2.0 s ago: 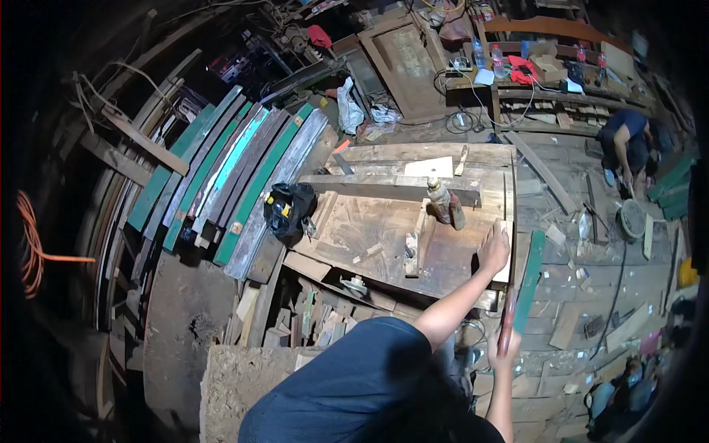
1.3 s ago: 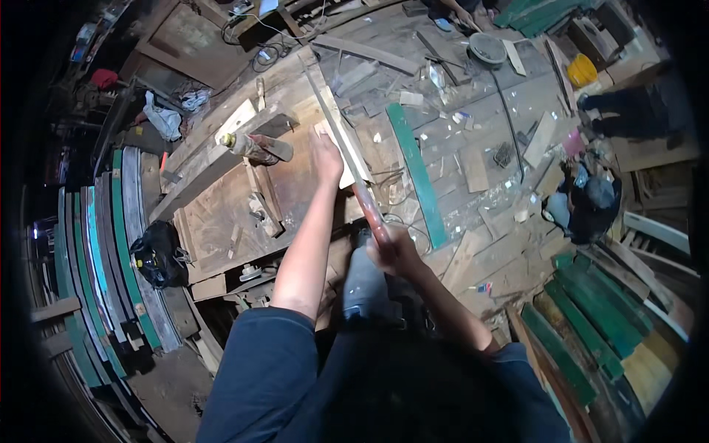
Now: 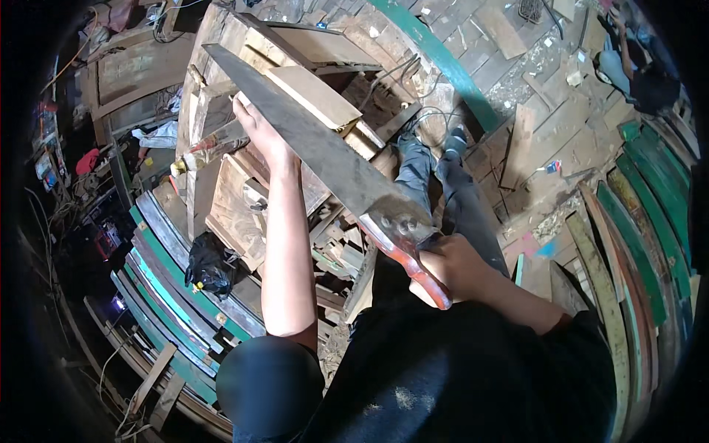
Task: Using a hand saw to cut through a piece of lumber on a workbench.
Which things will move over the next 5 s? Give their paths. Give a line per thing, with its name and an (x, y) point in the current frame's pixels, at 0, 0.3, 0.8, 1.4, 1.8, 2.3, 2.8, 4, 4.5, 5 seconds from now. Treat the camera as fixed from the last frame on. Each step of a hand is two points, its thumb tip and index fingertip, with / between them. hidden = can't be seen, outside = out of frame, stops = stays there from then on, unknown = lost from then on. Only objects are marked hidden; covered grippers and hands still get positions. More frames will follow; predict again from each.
hand saw with red handle: (330, 164) (316, 156) (312, 155) (305, 168) (305, 168) (303, 169) (314, 159) (300, 137) (310, 151) (342, 172)
left hand: (249, 98)/(242, 93) (246, 102)/(253, 87) (251, 102)/(245, 91) (265, 116)/(292, 100) (270, 113)/(293, 98) (272, 119)/(291, 104) (249, 100)/(258, 84) (248, 100)/(257, 83) (248, 97)/(250, 84) (253, 96)/(253, 89)
right hand: (412, 282)/(411, 263) (392, 273)/(400, 252) (390, 276)/(399, 254) (388, 289)/(390, 268) (386, 286)/(394, 265) (390, 273)/(381, 254) (387, 272)/(390, 253) (367, 251)/(371, 229) (380, 264)/(382, 247) (429, 327)/(427, 303)

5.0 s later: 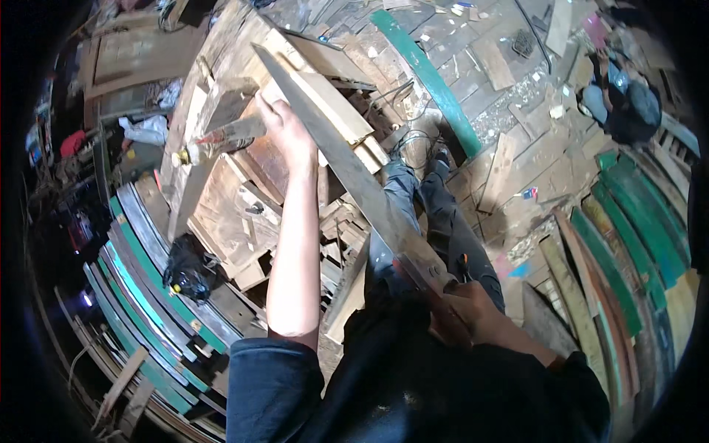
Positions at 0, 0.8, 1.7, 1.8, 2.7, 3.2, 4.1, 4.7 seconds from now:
hand saw with red handle: (357, 183) (368, 170) (317, 111) (401, 178) (303, 118) (314, 124) (369, 170) (388, 187)
left hand: (272, 96)/(270, 90) (275, 101)/(257, 94) (281, 93)/(264, 88) (286, 93)/(268, 88) (288, 86)/(274, 81) (282, 87)/(266, 84) (278, 91)/(264, 85) (284, 88)/(269, 84)
right hand: (433, 329)/(432, 306) (435, 295)/(439, 286) (390, 211)/(401, 211) (444, 253)/(450, 256) (368, 198)/(383, 197) (383, 230)/(392, 225) (424, 280)/(430, 279) (430, 274)/(432, 273)

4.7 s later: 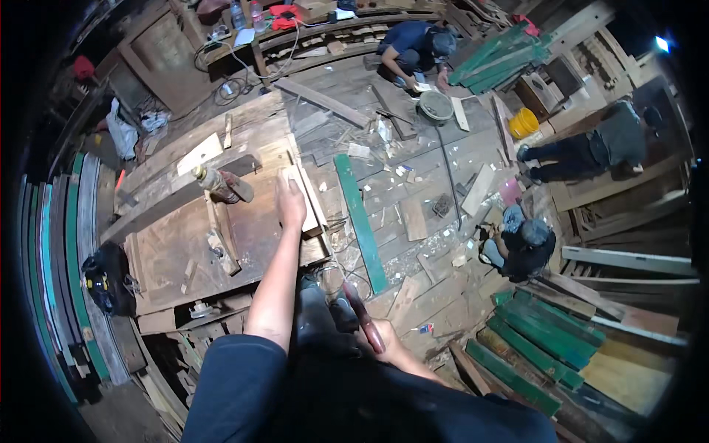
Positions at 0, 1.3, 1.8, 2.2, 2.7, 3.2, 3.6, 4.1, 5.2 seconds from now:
hand saw with red handle: (335, 261) (310, 190) (317, 190) (349, 275) (335, 253) (309, 209) (298, 182) (312, 201) (320, 229)
right hand: (352, 330)/(355, 329) (329, 262)/(340, 268) (332, 264)/(343, 268) (364, 339)/(373, 340) (358, 326)/(367, 326) (327, 290)/(335, 287) (313, 259)/(321, 259) (332, 276)/(342, 275) (334, 304)/(343, 302)

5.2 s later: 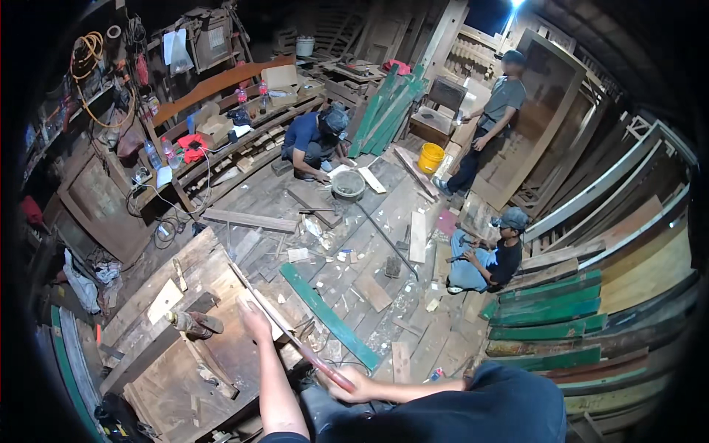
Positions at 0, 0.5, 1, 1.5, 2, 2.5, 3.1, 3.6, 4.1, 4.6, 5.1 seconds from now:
hand saw with red handle: (288, 332) (307, 347) (309, 353) (314, 352) (305, 349) (313, 356) (297, 295) (351, 329) (389, 350) (416, 363) (404, 363)
left hand: (247, 301)/(236, 299) (247, 298)/(237, 296) (245, 301)/(236, 299) (248, 298)/(237, 297) (247, 298)/(235, 296) (243, 299)/(232, 297) (241, 300)/(229, 299) (247, 294)/(229, 294) (258, 289)/(243, 276) outside/(307, 441) (321, 421)/(309, 406)
right hand: (327, 386)/(335, 382) (346, 393)/(354, 390) (348, 400)/(345, 396) (355, 397)/(362, 395) (347, 390)/(342, 383) (349, 392)/(350, 391) (326, 335)/(336, 337) (431, 406)/(425, 406) (442, 396)/(445, 394) (426, 371)/(428, 367) (436, 371)/(442, 370)

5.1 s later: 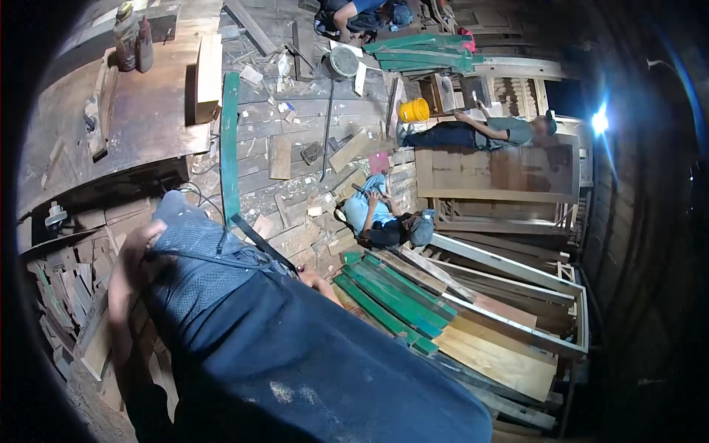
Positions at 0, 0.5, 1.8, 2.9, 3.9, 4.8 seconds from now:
hand saw with red handle: (264, 245) (246, 258) (253, 257) (250, 251) (339, 85) (494, 255)
left hand: (165, 255)/(162, 226) (153, 253)/(148, 241) (164, 260)/(172, 210) (167, 183)/(177, 160) (196, 115)/(213, 105) (156, 106)/(169, 99)
right hand: (289, 273)/(293, 277) (257, 275)/(263, 278) (261, 275)/(269, 280) (260, 271)/(266, 274) (303, 210)/(290, 211) (336, 239)/(326, 207)

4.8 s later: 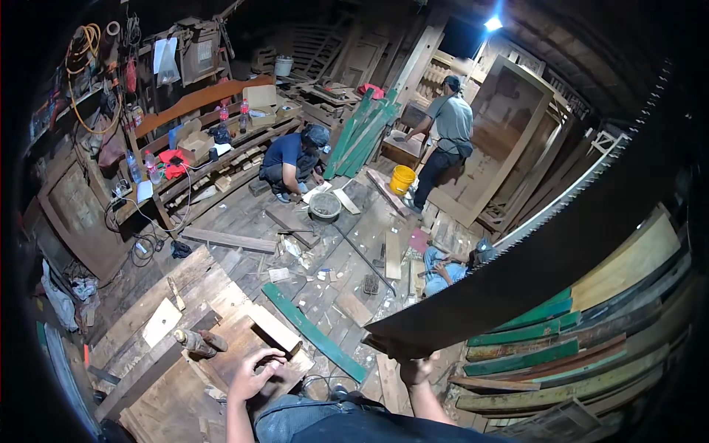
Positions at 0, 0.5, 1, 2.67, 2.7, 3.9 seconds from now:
hand saw with red handle: (532, 266) (554, 334) (538, 315) (543, 271) (544, 276) (361, 247)
left hand: (278, 365)/(280, 356) (277, 369)/(280, 361) (278, 371)/(280, 364) (284, 353)/(286, 347) (284, 353)/(286, 346) (313, 342)/(316, 327)
right hand: (432, 347)/(413, 335) (491, 353)/(457, 342) (495, 340)/(468, 328) (491, 326)/(465, 312) (488, 326)/(462, 312) (406, 313)/(384, 327)

